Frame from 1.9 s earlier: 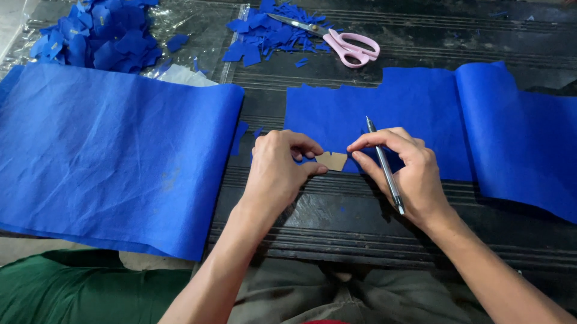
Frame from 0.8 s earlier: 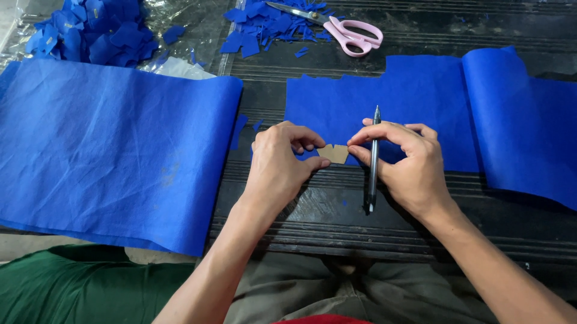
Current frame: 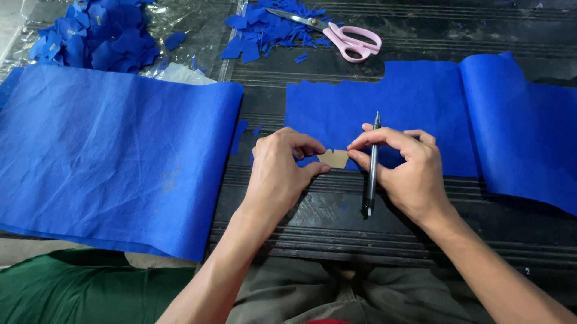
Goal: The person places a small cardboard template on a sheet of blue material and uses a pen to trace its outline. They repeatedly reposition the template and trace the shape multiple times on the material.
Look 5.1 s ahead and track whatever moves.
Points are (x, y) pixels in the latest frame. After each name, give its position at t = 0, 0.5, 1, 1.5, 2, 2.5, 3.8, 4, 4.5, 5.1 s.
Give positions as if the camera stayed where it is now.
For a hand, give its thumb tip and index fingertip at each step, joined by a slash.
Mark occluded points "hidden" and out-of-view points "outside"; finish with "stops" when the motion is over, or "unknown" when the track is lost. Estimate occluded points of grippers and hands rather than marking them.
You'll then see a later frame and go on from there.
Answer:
black and silver ballpoint pen: (373, 164) (382, 158) (373, 163) (373, 164) (420, 132) (392, 121) (379, 127) (379, 126) (366, 116) (367, 119)
left hand: (324, 169)/(322, 151) (323, 170)/(324, 154) (322, 168)/(323, 150) (340, 159)/(327, 157) (338, 167)/(313, 153) (338, 162)/(320, 157) (338, 161)/(322, 161) (337, 161)/(321, 159) (340, 157)/(322, 159) (337, 167)/(323, 163)
right hand: (345, 152)/(353, 148) (357, 144)/(363, 138) (346, 154)/(351, 144) (345, 154)/(353, 146) (380, 115)/(369, 100) (345, 146)/(342, 131) (333, 149)/(334, 143) (332, 146)/(333, 141) (333, 137)/(331, 134) (332, 140)/(330, 134)

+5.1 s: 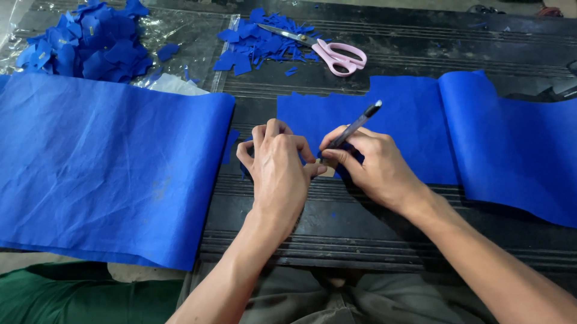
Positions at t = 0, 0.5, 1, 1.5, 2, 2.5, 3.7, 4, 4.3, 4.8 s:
black and silver ballpoint pen: (352, 129) (349, 124) (346, 117) (342, 115) (348, 120) (362, 118) (374, 124) stops
right hand: (319, 149)/(318, 142) (322, 149)/(321, 148) (321, 145)/(321, 140) (320, 145)/(319, 142) (322, 146)/(321, 145) (332, 145)/(330, 141) (339, 147)/(336, 145) stops

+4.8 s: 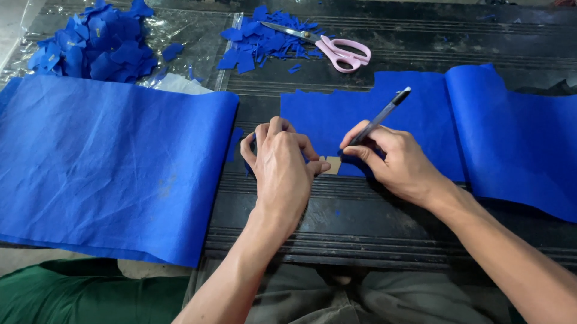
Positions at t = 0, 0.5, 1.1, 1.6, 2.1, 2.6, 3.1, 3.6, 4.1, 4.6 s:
black and silver ballpoint pen: (376, 121) (360, 122) (370, 123) (391, 158) (370, 168) (365, 111) (340, 113) stops
left hand: (330, 168)/(315, 164) (329, 170)/(316, 166) (327, 169)/(316, 165) (327, 168)/(314, 165) (329, 170)/(313, 169) (327, 169)/(310, 173) stops
right hand: (341, 144)/(340, 142) (326, 145)/(326, 142) (333, 143)/(331, 142) (353, 146)/(347, 144) (332, 161)/(331, 151) (325, 135)/(320, 128) (316, 152)/(309, 142) (316, 156)/(312, 147) (322, 148)/(321, 138) (320, 148)/(319, 141)

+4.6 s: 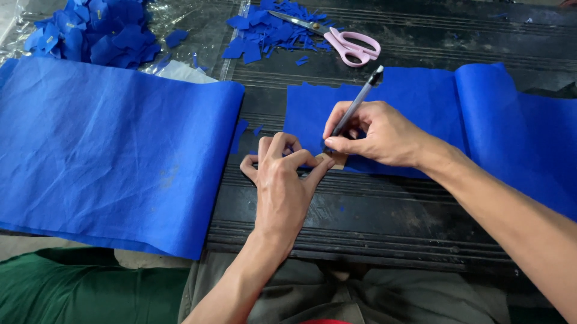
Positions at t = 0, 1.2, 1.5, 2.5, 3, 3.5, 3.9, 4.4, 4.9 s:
black and silver ballpoint pen: (353, 107) (357, 106) (357, 105) (358, 170) (367, 185) (346, 190) (342, 195) (345, 197) (346, 201)
left hand: (329, 163)/(315, 172) (331, 162)/(317, 170) (330, 163)/(316, 171) (323, 155)/(312, 125) (321, 153)/(312, 121) (322, 153)/(310, 120) (319, 148)/(311, 122) (316, 117)/(322, 118) (312, 130)/(317, 119)
right hand: (327, 145)/(327, 138) (331, 140)/(330, 132) (329, 142)/(328, 133) (349, 152)/(346, 130) (325, 172)/(332, 161) (320, 171)/(318, 172) (320, 176)/(319, 178) (322, 179)/(325, 180) (322, 180)/(325, 185)

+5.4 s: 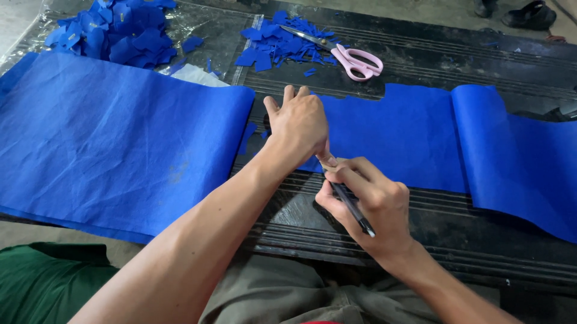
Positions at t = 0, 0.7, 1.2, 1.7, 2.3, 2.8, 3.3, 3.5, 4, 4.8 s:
small brown cardboard template: (329, 166) (334, 167) (335, 166) (335, 167) (340, 166) (362, 164) stops
black and silver ballpoint pen: (349, 203) (350, 209) (351, 206) (364, 206) (380, 166) (400, 163) (404, 159) stops
left hand: (311, 126)/(318, 124) (314, 131)/(320, 128) (314, 131)/(321, 128) (322, 144)/(320, 129) (335, 163)/(328, 151) (327, 130)/(323, 124) (324, 130)/(320, 123) (320, 128)/(317, 124) (337, 133)/(339, 130) (352, 173)/(352, 155)
right hand: (328, 178)/(332, 184) (333, 185)/(338, 193) (331, 179)/(334, 187) (339, 181)/(347, 189) (346, 171)/(349, 160) (363, 175)/(375, 167) (369, 171)/(377, 160) (369, 171)/(377, 159) (363, 171)/(375, 157) (362, 172)/(375, 157)

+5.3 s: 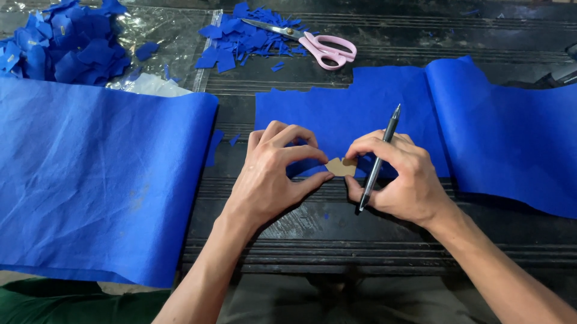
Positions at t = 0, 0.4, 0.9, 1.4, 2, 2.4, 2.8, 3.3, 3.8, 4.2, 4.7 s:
left hand: (325, 178)/(323, 164) (324, 179)/(325, 159) (280, 147)/(308, 139) (277, 148)/(302, 142) (276, 148)/(301, 141) (301, 155)/(313, 153) (333, 166)/(330, 162) (334, 168)/(330, 162) (333, 168)/(329, 161) (321, 141)/(325, 143) (334, 167)/(335, 163)

